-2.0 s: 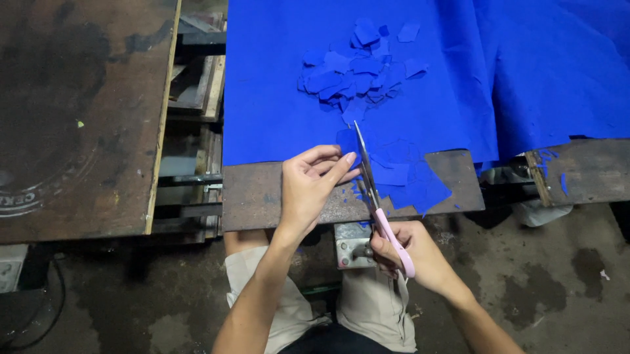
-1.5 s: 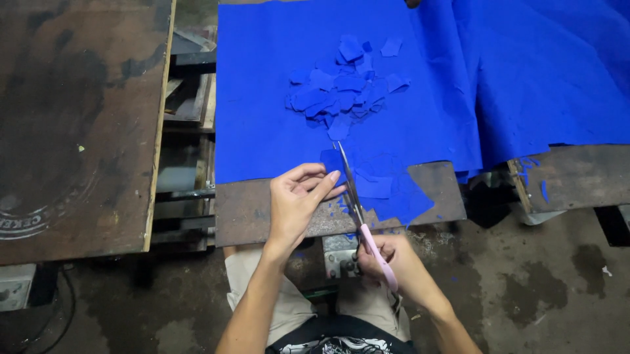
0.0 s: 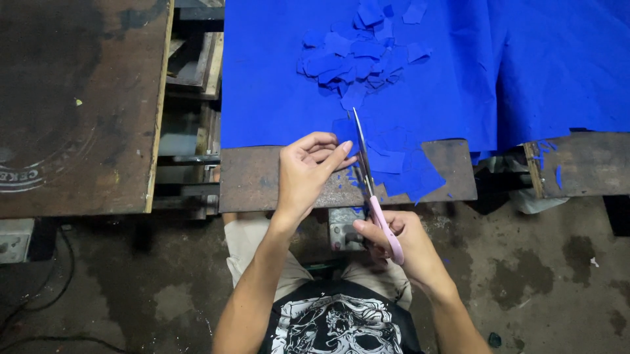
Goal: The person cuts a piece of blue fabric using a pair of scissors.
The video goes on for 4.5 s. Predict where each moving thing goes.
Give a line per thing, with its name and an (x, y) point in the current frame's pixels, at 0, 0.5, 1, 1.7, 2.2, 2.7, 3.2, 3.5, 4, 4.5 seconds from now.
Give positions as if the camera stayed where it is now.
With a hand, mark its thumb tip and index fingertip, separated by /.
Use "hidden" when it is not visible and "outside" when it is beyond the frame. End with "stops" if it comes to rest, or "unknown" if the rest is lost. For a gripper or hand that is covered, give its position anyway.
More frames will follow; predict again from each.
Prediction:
pink-handled scissors: (370, 186) (372, 192) (372, 193) (372, 193) (371, 194) (371, 195) (370, 194) (372, 194) (376, 198) (378, 200)
small blue fabric piece: (345, 135) (345, 136) (345, 136) (346, 139) (345, 139) (345, 140) (345, 139) (339, 136) (328, 135) (338, 141)
left hand: (349, 146)/(342, 148) (351, 148)/(343, 149) (348, 148)/(343, 145) (350, 152)/(344, 146) (350, 152)/(344, 147) (349, 154)/(343, 148) (349, 153)/(343, 148) (345, 150)/(339, 146) (335, 145)/(331, 145) (345, 154)/(338, 154)
right hand: (353, 224)/(383, 240) (359, 233)/(375, 250) (360, 233)/(376, 248) (359, 234)/(377, 250) (358, 235)/(381, 249) (358, 232)/(377, 252) (358, 233)/(380, 253) (362, 236)/(375, 243) (370, 243)/(389, 234) (373, 241)/(368, 231)

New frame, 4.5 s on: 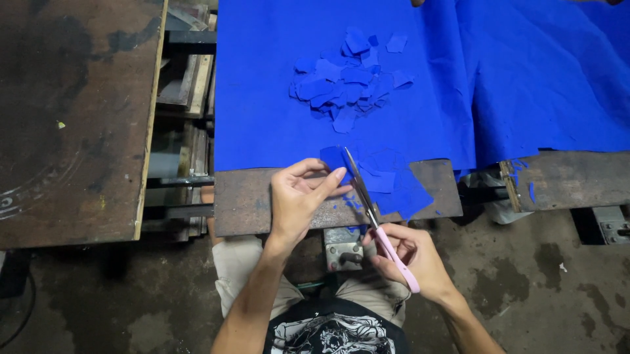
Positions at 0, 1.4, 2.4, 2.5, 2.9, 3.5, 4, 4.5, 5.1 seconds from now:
pink-handled scissors: (373, 217) (374, 212) (369, 214) (369, 213) (369, 212) (379, 207) (387, 202) (389, 201) (399, 202)
small blue fabric piece: (336, 162) (339, 173) (342, 185) (342, 184) (343, 183) (341, 163) (323, 156) hidden hidden
left hand: (342, 174)/(336, 174) (350, 182)/(349, 176) (356, 189)/(354, 184) (355, 188)/(354, 181) (356, 187)/(355, 180) (346, 168)/(338, 181) (323, 149)/(321, 152) (360, 172)/(363, 157) (377, 183)/(374, 179)
right hand: (370, 258)/(365, 248) (370, 253)/(366, 243) (357, 250)/(358, 246) (357, 249)/(358, 245) (356, 248)/(360, 246) (362, 240)/(365, 241) (372, 236)/(373, 235) (374, 234)/(374, 233) (382, 236)/(380, 231)

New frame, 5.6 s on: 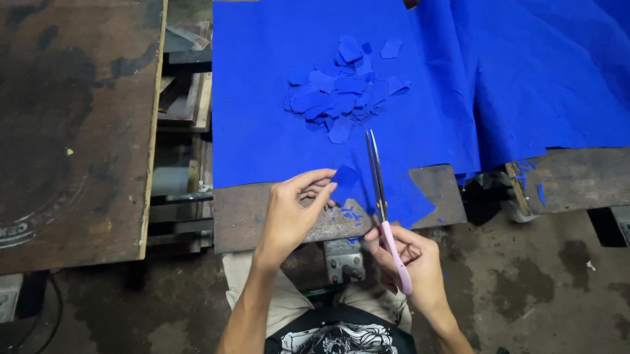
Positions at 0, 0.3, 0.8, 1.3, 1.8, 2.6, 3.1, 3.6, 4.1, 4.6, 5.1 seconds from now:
pink-handled scissors: (382, 209) (371, 216) (367, 222) (364, 225) (361, 223) (361, 223) (362, 224) (360, 223) (369, 223) (360, 227) (360, 225)
small rectangular blue fabric piece: (345, 184) (339, 189) (320, 187) (322, 182) (326, 184) (326, 185) (326, 186) (325, 186) (321, 183) (323, 178) (325, 180)
left hand: (335, 186)/(336, 172) (328, 191)/(330, 181) (324, 182)/(320, 178) (330, 186)/(324, 174) (336, 189)/(330, 177) (335, 190)/(331, 179) (335, 191)/(331, 179) (334, 190)/(330, 178) (329, 185)/(325, 176) (330, 184)/(316, 173) (333, 186)/(321, 180)
right hand: (368, 245)/(368, 244) (360, 252)/(359, 250) (356, 258)/(357, 257) (352, 264)/(352, 258) (352, 260)/(350, 255) (349, 261)/(349, 255) (350, 258)/(353, 260) (348, 259)/(357, 266) (354, 259)/(359, 260) (350, 265)/(352, 262) (350, 262)/(349, 258)

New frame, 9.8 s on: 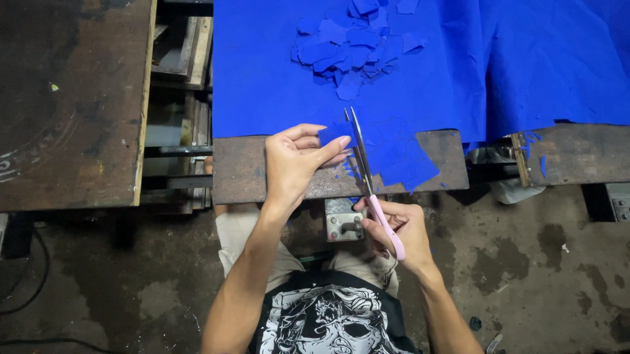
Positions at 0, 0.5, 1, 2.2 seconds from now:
small rectangular blue fabric piece: (337, 135) (336, 136) (346, 152) (351, 158)

